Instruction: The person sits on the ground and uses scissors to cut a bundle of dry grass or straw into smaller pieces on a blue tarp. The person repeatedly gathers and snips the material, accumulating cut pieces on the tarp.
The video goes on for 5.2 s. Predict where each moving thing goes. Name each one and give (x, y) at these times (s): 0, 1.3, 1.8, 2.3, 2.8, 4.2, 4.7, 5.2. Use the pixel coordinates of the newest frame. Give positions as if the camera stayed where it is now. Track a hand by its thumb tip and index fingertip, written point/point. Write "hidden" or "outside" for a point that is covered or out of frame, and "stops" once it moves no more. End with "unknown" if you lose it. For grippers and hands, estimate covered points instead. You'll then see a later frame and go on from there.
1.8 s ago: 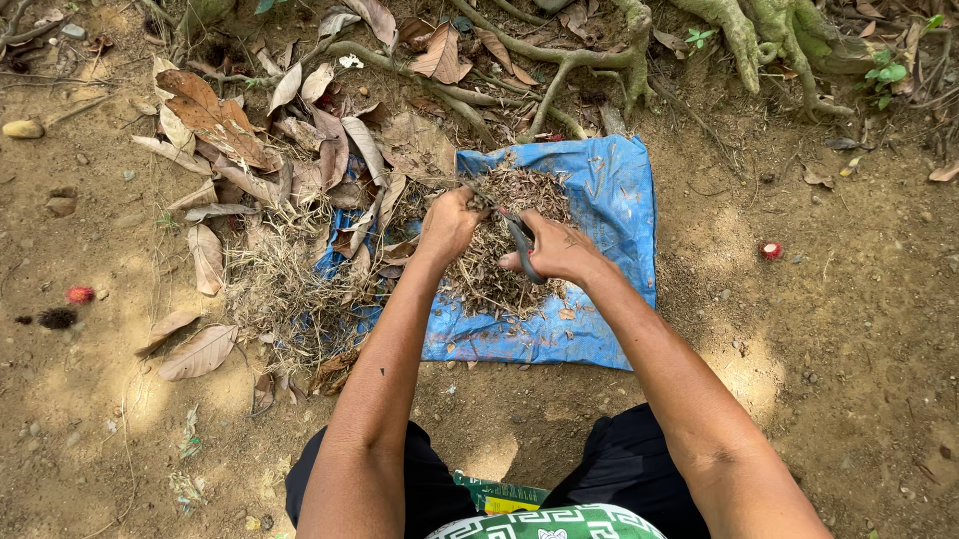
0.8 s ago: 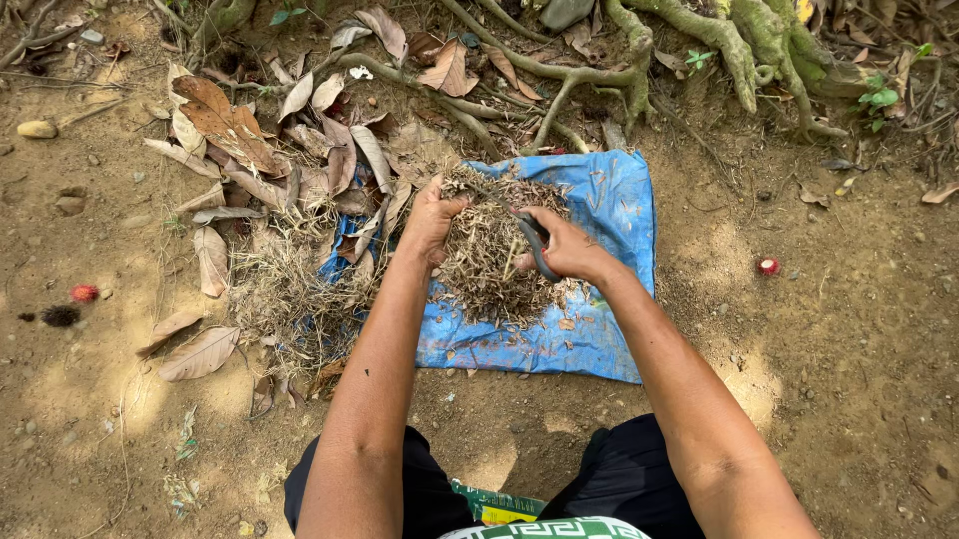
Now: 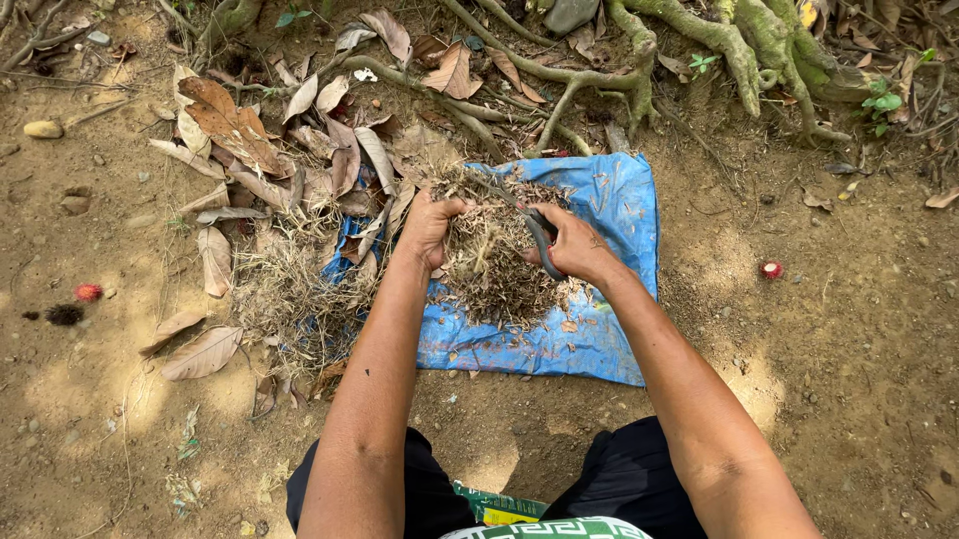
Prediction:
gray-handled scissors: (527, 217) (522, 231) (517, 225) (514, 229) (515, 232) (524, 225) (525, 233) (529, 239)
left hand: (465, 203)/(447, 178) (480, 209)/(459, 186) (475, 216)/(457, 190) (471, 224)/(472, 205) (467, 228)/(477, 213) (471, 193)/(466, 194) (489, 216)/(496, 194) (456, 224)/(452, 189)
right hand: (522, 260)/(529, 212) (507, 275)/(515, 216) (507, 276)/(527, 212) (504, 276)/(523, 228) (504, 276)/(524, 223) (524, 269)/(536, 243) (517, 272)/(531, 243) (524, 275)/(535, 267)

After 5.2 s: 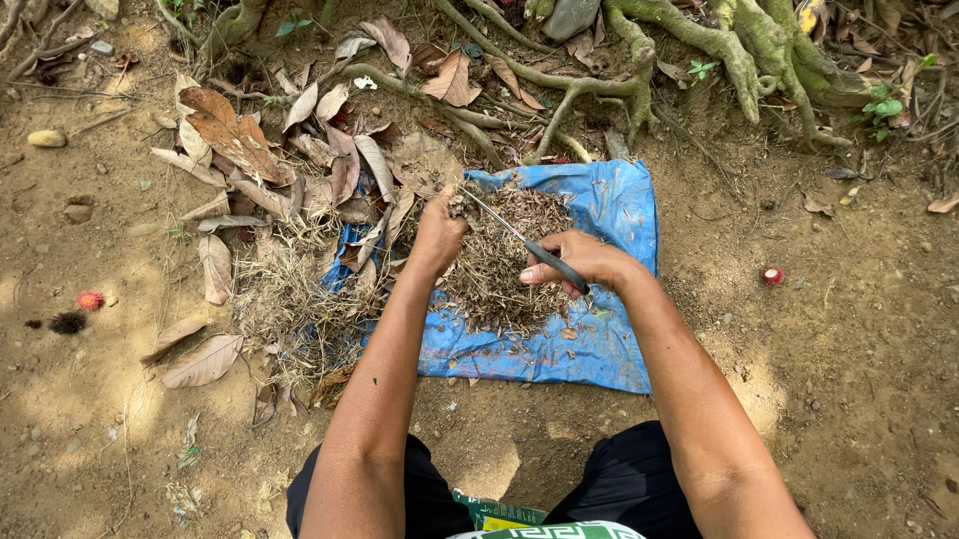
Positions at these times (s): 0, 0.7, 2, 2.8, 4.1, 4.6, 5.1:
gray-handled scissors: (529, 244) (513, 231) (514, 227) (531, 243) (525, 221) (531, 243) (514, 229)
left hand: (456, 229)/(452, 194) (459, 228)/(467, 199) (466, 217)/(487, 195) (457, 222)/(439, 176) (494, 212)/(492, 195) (457, 221)/(436, 179) (473, 225)/(471, 189)
right hand: (524, 280)/(534, 272) (509, 265)/(531, 250) (515, 265)/(521, 253) (519, 284)/(529, 255) (508, 255)/(520, 221) (527, 276)/(537, 274) (504, 269)/(535, 252)

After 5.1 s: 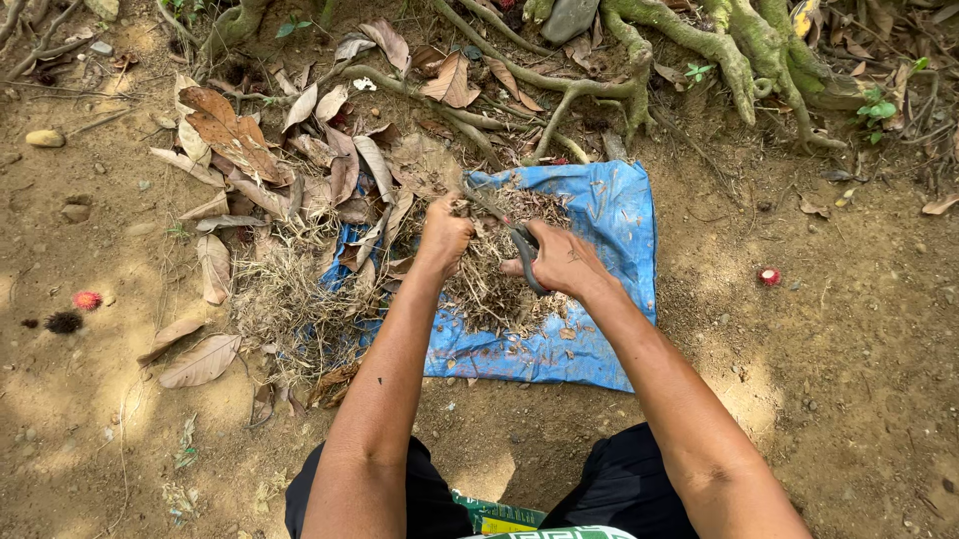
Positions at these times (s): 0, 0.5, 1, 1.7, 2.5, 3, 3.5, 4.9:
gray-handled scissors: (511, 229) (507, 233) (504, 238) (502, 236) (537, 226) (525, 233) (514, 233) (526, 237)
left hand: (471, 225)/(468, 189) (462, 228)/(448, 195) (450, 229)/(452, 200) (456, 228)/(467, 211) (456, 218)/(441, 179) (456, 218)/(437, 179) (457, 219)/(445, 195) (475, 220)/(481, 213)
right hand: (501, 268)/(532, 252) (500, 277)/(524, 238) (508, 271)/(509, 250) (507, 272)/(518, 263) (521, 263)/(536, 220) (520, 273)/(531, 248) (503, 272)/(524, 256) (511, 274)/(525, 234)

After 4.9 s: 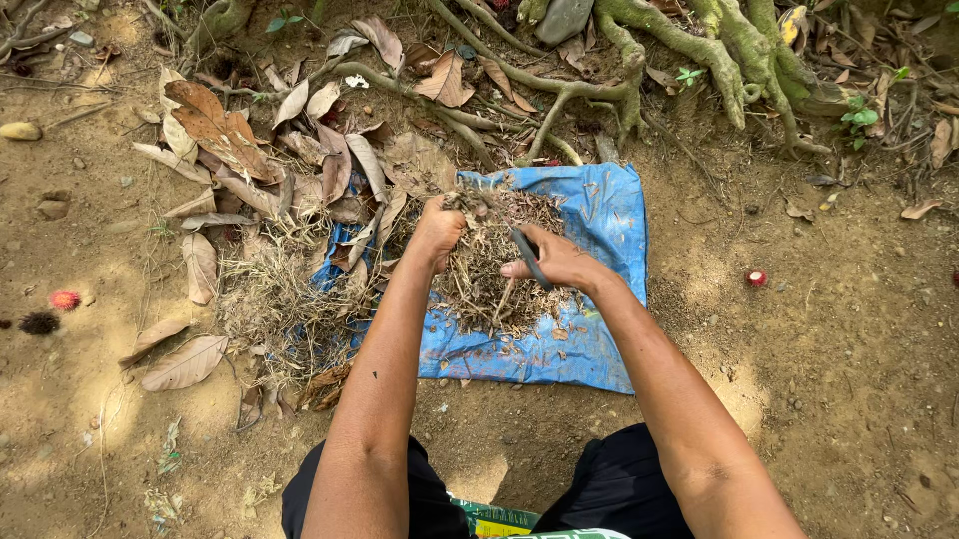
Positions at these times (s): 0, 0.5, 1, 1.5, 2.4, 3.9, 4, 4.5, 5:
left hand: (467, 220)/(473, 214) (477, 211)/(482, 206) (458, 211)/(431, 193) (464, 194)/(460, 192) (489, 218)/(483, 207) (488, 215)/(486, 198) (489, 211)/(481, 193) (476, 204)/(475, 185) (474, 200)/(477, 194)
right hand: (504, 275)/(517, 235) (513, 269)/(519, 237) (511, 262)/(518, 226) (514, 274)/(522, 239) (525, 254)/(524, 230) (504, 266)/(525, 225) (508, 259)/(528, 236) (511, 254)/(529, 231) (520, 267)/(531, 239)

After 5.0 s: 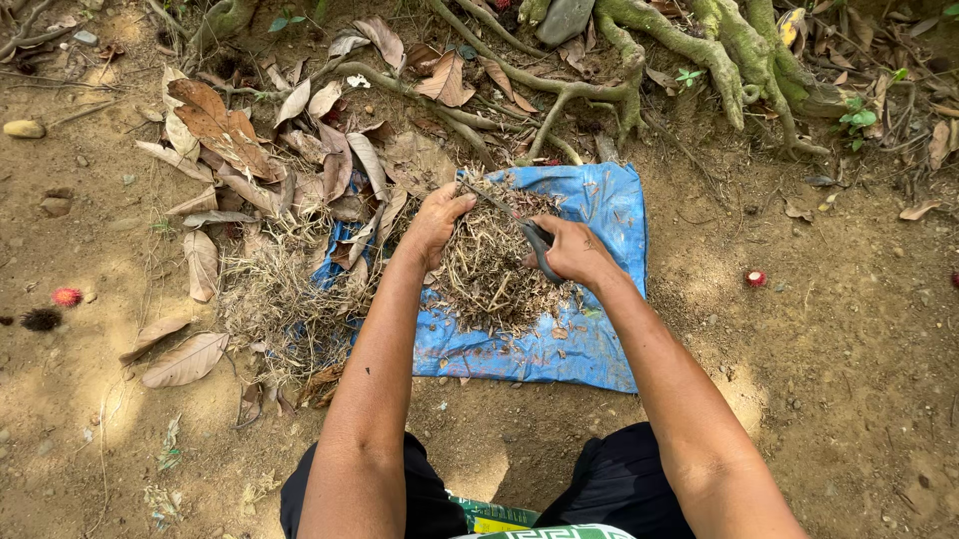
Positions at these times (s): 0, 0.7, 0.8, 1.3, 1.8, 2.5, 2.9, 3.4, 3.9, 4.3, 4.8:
bundle of dry grass: (482, 228) (475, 213) (475, 213) (478, 215) (475, 214) (475, 217) (475, 221) (480, 221) (497, 217) (479, 208) (478, 210)
left hand: (473, 199)/(477, 193) (479, 207)/(482, 198) (482, 211)/(481, 198) (487, 214)/(485, 205) (481, 204)/(463, 187) (487, 226)/(488, 216) (477, 210)/(479, 196) (483, 205)/(474, 179) (497, 196)/(495, 190) (491, 203)/(487, 196) (492, 207)/(487, 200)
right hand: (520, 265)/(530, 238) (499, 269)/(516, 232) (499, 271)/(520, 238) (501, 273)/(519, 236) (508, 275)/(521, 248) (506, 279)/(522, 254) (518, 261)/(524, 230) (501, 239)/(507, 211) (502, 238)/(525, 211) (507, 238)/(524, 211) (530, 260)/(535, 227)

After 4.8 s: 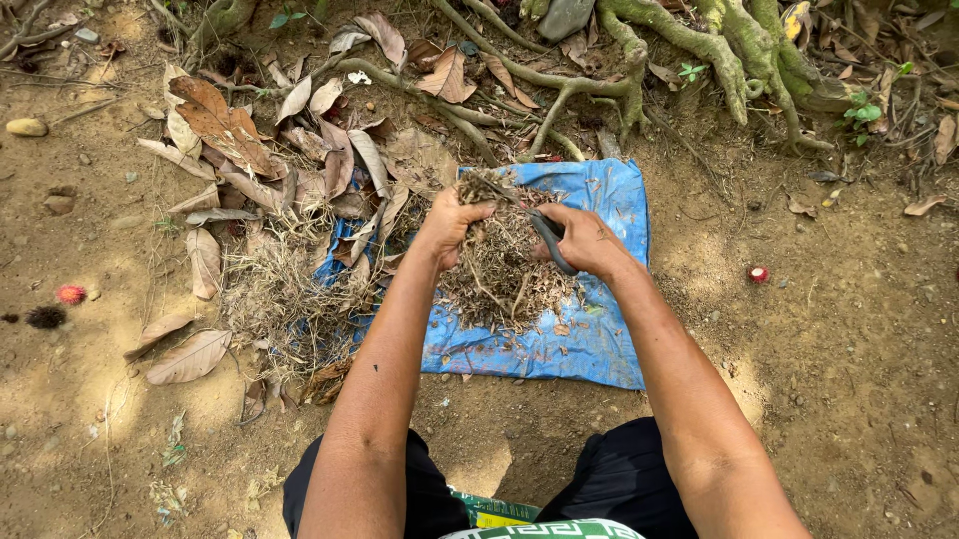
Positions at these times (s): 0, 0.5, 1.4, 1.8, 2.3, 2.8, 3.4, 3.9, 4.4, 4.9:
left hand: (494, 205)/(488, 198) (493, 207)/(493, 192) (491, 201)/(492, 189) (492, 202)/(478, 182) (495, 210)/(492, 198) (497, 221)/(479, 203) (471, 197)/(454, 187) (472, 194)/(466, 183) (484, 191)/(477, 190) (491, 203)/(455, 192)
right hand: (532, 258)/(536, 224) (530, 262)/(532, 227) (531, 263)/(541, 240) (538, 258)/(539, 243) (529, 266)/(543, 253) (525, 262)/(528, 243) (514, 273)/(526, 222) (516, 261)/(524, 225) (521, 251)/(527, 226) (523, 253)/(529, 233)

